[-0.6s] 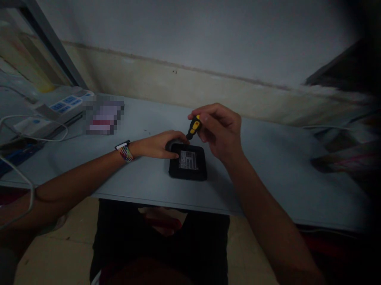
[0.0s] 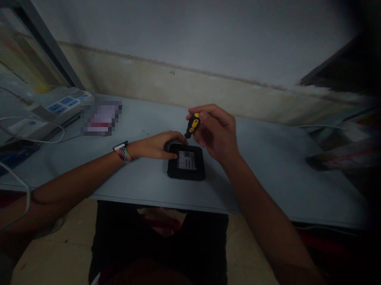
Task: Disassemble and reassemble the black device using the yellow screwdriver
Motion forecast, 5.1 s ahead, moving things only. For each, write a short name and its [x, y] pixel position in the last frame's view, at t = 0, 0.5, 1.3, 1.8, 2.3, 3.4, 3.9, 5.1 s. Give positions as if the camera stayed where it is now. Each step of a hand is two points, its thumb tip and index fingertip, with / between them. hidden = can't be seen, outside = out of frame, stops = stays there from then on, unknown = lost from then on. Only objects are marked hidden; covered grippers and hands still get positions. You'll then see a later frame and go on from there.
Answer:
yellow and black screwdriver: [192, 127] [192, 129] [191, 127] [192, 130] [193, 129] [172, 121] [170, 129] [199, 118]
tiny dark screw: [147, 133] [147, 133] [147, 133] [147, 133] [147, 133] [147, 133] [147, 133] [169, 122]
left hand: [177, 158]/[186, 144] [178, 158]/[186, 145] [178, 158]/[186, 144] [178, 159]/[186, 145] [178, 158]/[185, 145] [184, 158]/[192, 146] [185, 159]/[195, 147] [182, 154]/[195, 146]
right hand: [199, 111]/[193, 111] [189, 117]/[198, 110] [197, 112]/[191, 112] [194, 115]/[197, 112] [192, 115]/[200, 117] [189, 118]/[193, 114] [179, 126]/[183, 122] [215, 113]/[217, 112]

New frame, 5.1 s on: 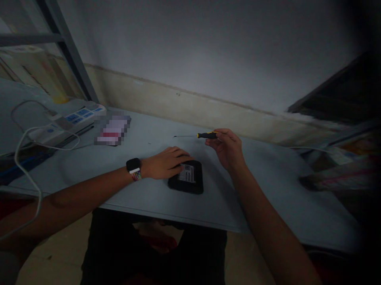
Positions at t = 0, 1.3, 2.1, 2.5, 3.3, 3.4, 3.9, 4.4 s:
yellow and black screwdriver: [201, 135] [205, 138] [204, 139] [206, 138] [207, 137] [207, 138] [208, 139] [204, 158]
tiny dark screw: [174, 137] [178, 140] [178, 143] [178, 143] [179, 144] [180, 144] [182, 148] [178, 180]
left hand: [185, 168]/[197, 160] [179, 143]/[176, 143] [177, 145]/[176, 145] [178, 145]/[176, 146] [179, 147]/[177, 147] [179, 147]/[178, 147] [177, 145]/[182, 145] [181, 161]/[186, 160]
right hand: [216, 133]/[217, 132] [219, 135]/[220, 134] [219, 135]/[219, 134] [221, 135]/[222, 132] [221, 136]/[222, 130] [221, 135]/[222, 131] [222, 135]/[222, 133] [219, 146]/[216, 142]

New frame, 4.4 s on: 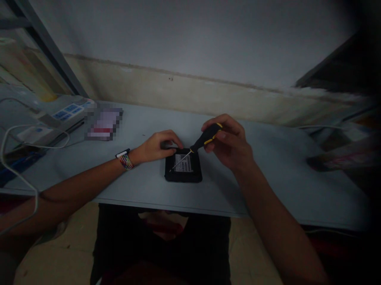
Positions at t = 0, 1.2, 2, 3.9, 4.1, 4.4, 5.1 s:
yellow and black screwdriver: [199, 144] [192, 151] [183, 150] [179, 156] stops
left hand: [177, 150]/[183, 149] [177, 162]/[184, 157] [178, 164]/[184, 153] [175, 173]/[184, 156] [175, 173]/[186, 157] [176, 173]/[184, 158] [175, 173]/[187, 157]
right hand: [214, 130]/[211, 126] [198, 150]/[197, 137] [181, 157]/[189, 139] [187, 151]/[183, 144] [180, 156]/[190, 144] [185, 149]/[182, 144] [178, 152]/[191, 141]

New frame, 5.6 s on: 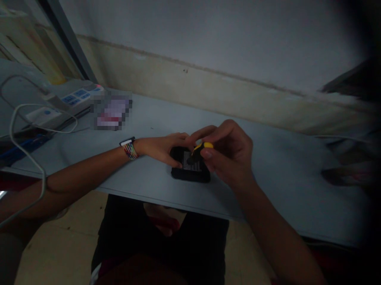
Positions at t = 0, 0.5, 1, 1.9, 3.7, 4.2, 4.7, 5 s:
right hand: [199, 151]/[207, 143] [195, 154]/[206, 143] [197, 153]/[206, 142] [200, 152]/[203, 144] [200, 150]/[201, 141] [204, 145]/[196, 139] [198, 153]/[198, 145] [193, 155]/[201, 141]

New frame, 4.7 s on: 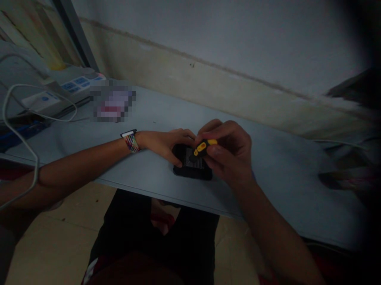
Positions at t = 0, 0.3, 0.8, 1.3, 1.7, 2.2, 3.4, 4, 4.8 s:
yellow and black screwdriver: [199, 151] [203, 150] [199, 152] [199, 154] [201, 151] [200, 153] [178, 117] [179, 114] [219, 115]
tiny dark screw: [155, 123] [155, 123] [155, 123] [155, 123] [155, 123] [155, 123] [155, 123] [153, 117] [187, 114]
right hand: [206, 147]/[206, 139] [201, 149]/[208, 136] [206, 151]/[206, 140] [211, 147]/[200, 141] [199, 155]/[211, 140] [203, 152]/[206, 141] [192, 112]/[197, 113] [191, 108]/[197, 109] [240, 111]/[240, 114]

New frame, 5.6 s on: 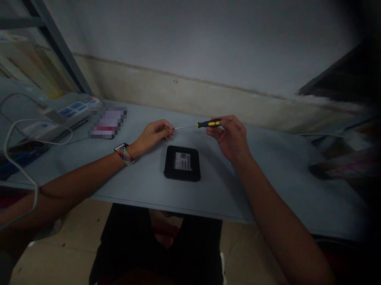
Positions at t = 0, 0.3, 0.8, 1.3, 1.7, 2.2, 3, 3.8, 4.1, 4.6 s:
yellow and black screwdriver: [203, 124] [203, 124] [204, 125] [203, 126] [203, 126] [212, 129] [216, 145] [212, 147] [208, 156] [209, 152]
tiny dark screw: [174, 129] [175, 130] [176, 133] [177, 135] [176, 136] [185, 146] [195, 171] [196, 170] hidden hidden
left hand: [174, 131]/[172, 131] [174, 132]/[173, 132] [174, 135]/[175, 135] [174, 138]/[176, 138] [173, 139]/[176, 139] [172, 138]/[177, 138] [181, 167]/[189, 163] [180, 168]/[190, 164] [181, 168]/[190, 164] [182, 175]/[191, 165]
right hand: [221, 117]/[221, 121] [221, 118]/[223, 120] [222, 119]/[224, 117] [216, 124]/[219, 116] [216, 126]/[219, 118] [227, 121]/[228, 119] [228, 134]/[223, 127] [220, 143]/[216, 134] [211, 158]/[211, 144] [217, 145]/[210, 140]

